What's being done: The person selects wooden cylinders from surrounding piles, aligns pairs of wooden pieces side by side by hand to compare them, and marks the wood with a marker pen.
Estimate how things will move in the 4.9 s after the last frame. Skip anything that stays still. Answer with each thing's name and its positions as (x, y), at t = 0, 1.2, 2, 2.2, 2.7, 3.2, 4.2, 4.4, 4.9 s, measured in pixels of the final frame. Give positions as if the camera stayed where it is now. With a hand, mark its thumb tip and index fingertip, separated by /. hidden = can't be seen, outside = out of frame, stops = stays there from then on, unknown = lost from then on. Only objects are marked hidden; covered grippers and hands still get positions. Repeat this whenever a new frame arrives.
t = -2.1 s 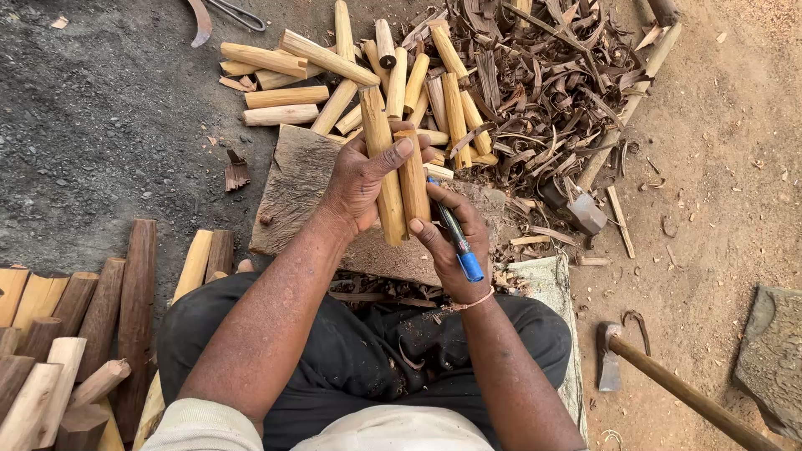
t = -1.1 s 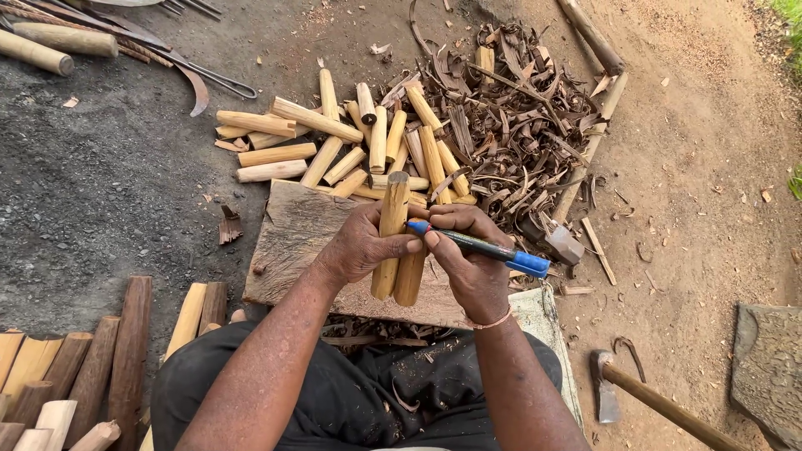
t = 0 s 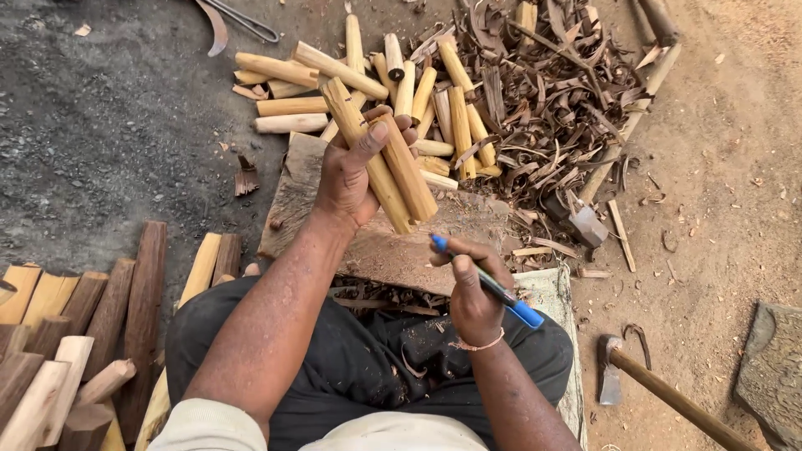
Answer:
blue marker pen: (489, 283) (459, 275) (505, 310) (519, 299) (528, 280) (539, 291) (510, 294) (497, 295) (536, 282)
short brown wooden cylinder: (403, 168) (408, 178) (464, 277) (477, 272) (496, 258) (501, 265) (477, 278) (465, 283) (502, 255)
long yellow wooden cylinder: (367, 155) (370, 164) (436, 251) (334, 288) (91, 389) (128, 417) hidden hidden (145, 363)
left hand: (385, 131)/(384, 109) (389, 144)/(389, 120) (472, 248)/(464, 220) (388, 280)/(370, 247) (113, 412)/(56, 374) (179, 332)/(169, 304) (497, 333)/(492, 274) (507, 322)/(501, 265) (458, 338)/(456, 283)
right hand: (458, 256)/(452, 240) (422, 246)/(434, 242) (465, 291)/(480, 257) (488, 288)/(490, 259) (505, 273)/(510, 242) (508, 280)/(517, 251) (484, 288)/(483, 258) (472, 293)/(468, 263) (511, 268)/(515, 240)

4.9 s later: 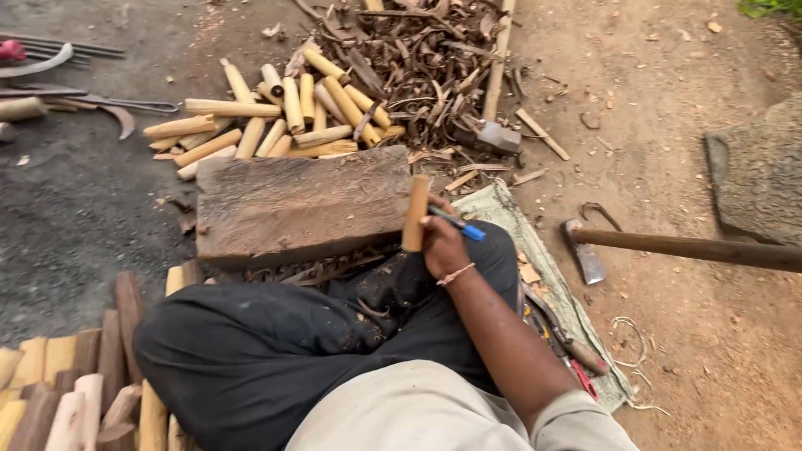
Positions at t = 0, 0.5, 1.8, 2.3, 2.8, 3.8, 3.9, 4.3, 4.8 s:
blue marker pen: (456, 223) (485, 203) (458, 190) (420, 244) (417, 263) (382, 227) (382, 240) (408, 231) (382, 236)
short brown wooden cylinder: (416, 213) (457, 164) (419, 166) (361, 223) (346, 243) (290, 215) (299, 228) (326, 230) (249, 228)
long notched yellow wooden cylinder: hidden hidden (288, 162) (287, 187) (283, 206) (274, 202) (262, 204) (244, 200) (243, 201)
left hand: (328, 283)/(314, 241) (303, 209)/(295, 157) (267, 153)/(305, 136) (278, 194)/(300, 178) (275, 181)/(306, 180) (270, 182)/(283, 179) (254, 179)/(269, 180) (235, 175)/(251, 180) (232, 179)/(248, 183)
right hand: (426, 221)/(424, 196) (459, 182)/(467, 164) (433, 183)/(438, 162) (397, 241)/(401, 215) (390, 255)/(394, 230) (348, 228)/(362, 203) (350, 236)/(360, 209) (379, 227)/(384, 205) (363, 226)/(354, 213)

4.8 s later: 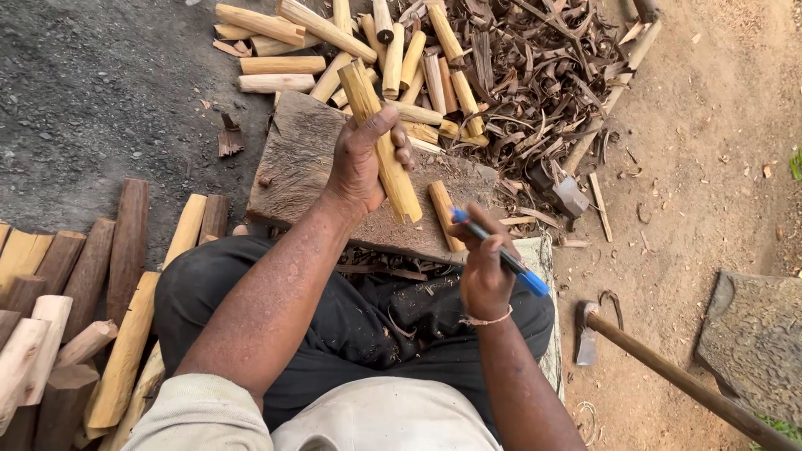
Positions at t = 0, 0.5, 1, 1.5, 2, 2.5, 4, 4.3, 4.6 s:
blue marker pen: (501, 252) (461, 254) (462, 253) (456, 236) (497, 223) (477, 220) (459, 213) (462, 220) (476, 228)
short brown wooden cylinder: (446, 215) (446, 215) (446, 215) (434, 209) (447, 190) (424, 184) (418, 181) (425, 183) (441, 189)
long notched yellow wooden cylinder: (380, 143) (376, 145) (376, 145) (387, 151) (396, 157) (394, 159) (392, 157) (397, 160) (406, 165)
left hand: (390, 114)/(390, 122) (392, 115)/(388, 124) (392, 117)/(388, 123) (359, 100)/(399, 125) (389, 112)/(412, 130) (392, 118)/(412, 130) (394, 117)/(415, 124) (422, 164)/(421, 130) (434, 174)/(431, 139)
right hand: (488, 232)/(474, 209) (420, 226)/(429, 220) (423, 224)/(433, 223) (433, 219)/(451, 195) (440, 206)/(463, 174) (418, 198)/(446, 166) (403, 198)/(431, 161) (408, 202)/(434, 165) (444, 194)/(455, 167)

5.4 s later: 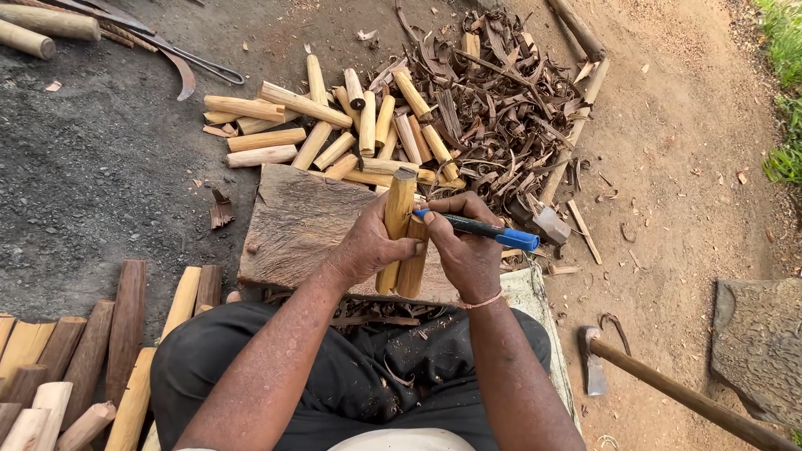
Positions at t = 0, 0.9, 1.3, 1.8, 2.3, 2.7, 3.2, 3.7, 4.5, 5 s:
blue marker pen: (477, 228) (469, 295) (507, 304) (499, 273) (491, 273) (490, 274) (487, 267) (478, 264) stops
short brown wooden cylinder: (412, 261) (426, 275) (469, 287) (473, 249) (463, 250) (462, 248) (459, 241) (456, 235) (462, 227) (463, 227)
long notched yellow wooden cylinder: (396, 231) (395, 252) (164, 221) (160, 288) stops
pale wooden cylinder with dark end: (353, 88) (353, 88) (353, 88) (353, 88) (353, 88) (353, 88) (361, 114) (98, 277) (167, 220) (167, 220)
pale pinkish wooden cylinder: (407, 139) (407, 139) (407, 139) (407, 139) (407, 139) (407, 139) (407, 139) (407, 139) (419, 151) (426, 159)
left hand: (424, 246)/(421, 200) (433, 249)/(412, 217) (204, 221)/(161, 205) (186, 245)/(176, 213) (250, 145)/(249, 140) (380, 75)/(365, 64) (366, 132)/(348, 108) (89, 280)/(67, 241) (397, 140)/(430, 129) (401, 149)/(427, 135)
right hand: (430, 213)/(432, 209) (421, 283)/(432, 252) (471, 289)/(478, 265) (470, 250)/(483, 233) (463, 252)/(470, 235) (461, 250)/(469, 235) (458, 242)/(464, 227) (453, 242)/(463, 223) (461, 237)/(466, 221) (464, 237)/(466, 220)

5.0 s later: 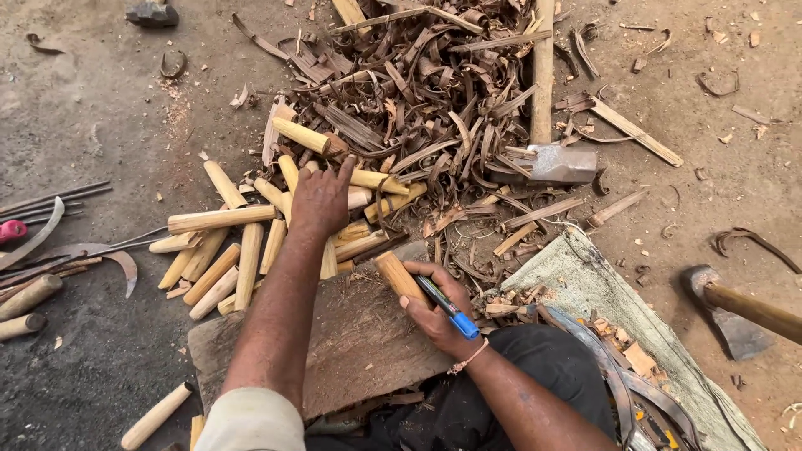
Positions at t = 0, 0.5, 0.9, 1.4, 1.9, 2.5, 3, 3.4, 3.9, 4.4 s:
blue marker pen: (446, 307) (463, 290) (456, 286) (461, 294) (463, 296) (405, 285) (377, 305) (365, 303) stops
short brown wooden cylinder: (402, 282) (423, 277) (420, 272) (416, 279) (416, 279) (367, 279) (337, 304) (325, 306) (321, 305) (318, 301)
pale pinkish wooden cylinder: (356, 197) (128, 395) outside hidden hidden outside stops
long tan wooden cylinder: (222, 218) (222, 218) (222, 218) (222, 218) (222, 197) (237, 370) (279, 342) (275, 337) (270, 341) (277, 340)
light yellow tapered wooden cylinder: (224, 184) (224, 184) (224, 184) (224, 184) (190, 170) (257, 308) (298, 318) (287, 303) (284, 309) (292, 310)
left hand: (328, 204)/(350, 162) (164, 405)/(130, 399) outside (210, 234)/(211, 194) (224, 212)/(219, 181) (250, 357)/(248, 335) (303, 336)/(291, 313) (296, 332)/(279, 309) (295, 342)/(273, 309) (303, 339)/(287, 312)
right hand: (405, 299)/(408, 265) (417, 284)/(419, 255) (412, 283)/(413, 256) (417, 284)/(422, 254) (417, 284)/(423, 256) (357, 291)/(361, 249) (326, 317)/(337, 275) (311, 313)/(322, 272) (308, 315)/(323, 269) (302, 313)/(322, 263)

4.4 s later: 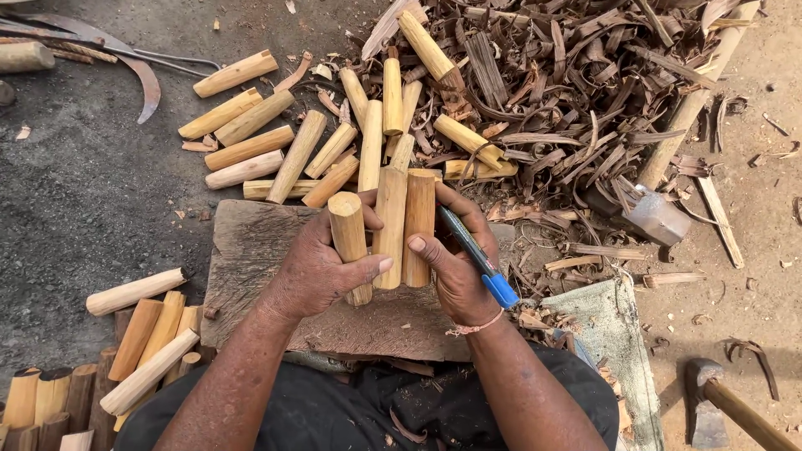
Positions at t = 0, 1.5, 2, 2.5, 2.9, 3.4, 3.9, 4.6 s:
blue marker pen: (476, 256) (460, 263) (394, 305) (479, 295) (474, 291) (471, 294) (513, 257) (536, 216)
short brown wooden cylinder: (419, 228) (408, 229) (362, 281) (386, 238) (434, 118) stops
long tan wooden cylinder: (351, 248) (346, 245) (302, 229) (320, 252) (323, 252) (321, 251) (206, 252) (307, 104)
light yellow tapered wooden cylinder: (390, 227) (380, 223) (333, 258) (339, 288) (339, 288) (339, 285) (241, 264) (105, 345)
left hand: (390, 263)/(377, 224) (384, 261)/(368, 228) (335, 262)/(352, 210) (340, 290)/(368, 253) (343, 289)/(369, 253) (345, 286)/(369, 250) (247, 293)/(214, 234) (334, 135)/(292, 99)
right hand: (414, 238)/(435, 188) (401, 252)/(430, 201) (368, 305)/(358, 272) (412, 280)/(423, 264) (406, 278)/(415, 267) (402, 275)/(410, 269) (445, 235)/(455, 226) (507, 179)/(513, 155)

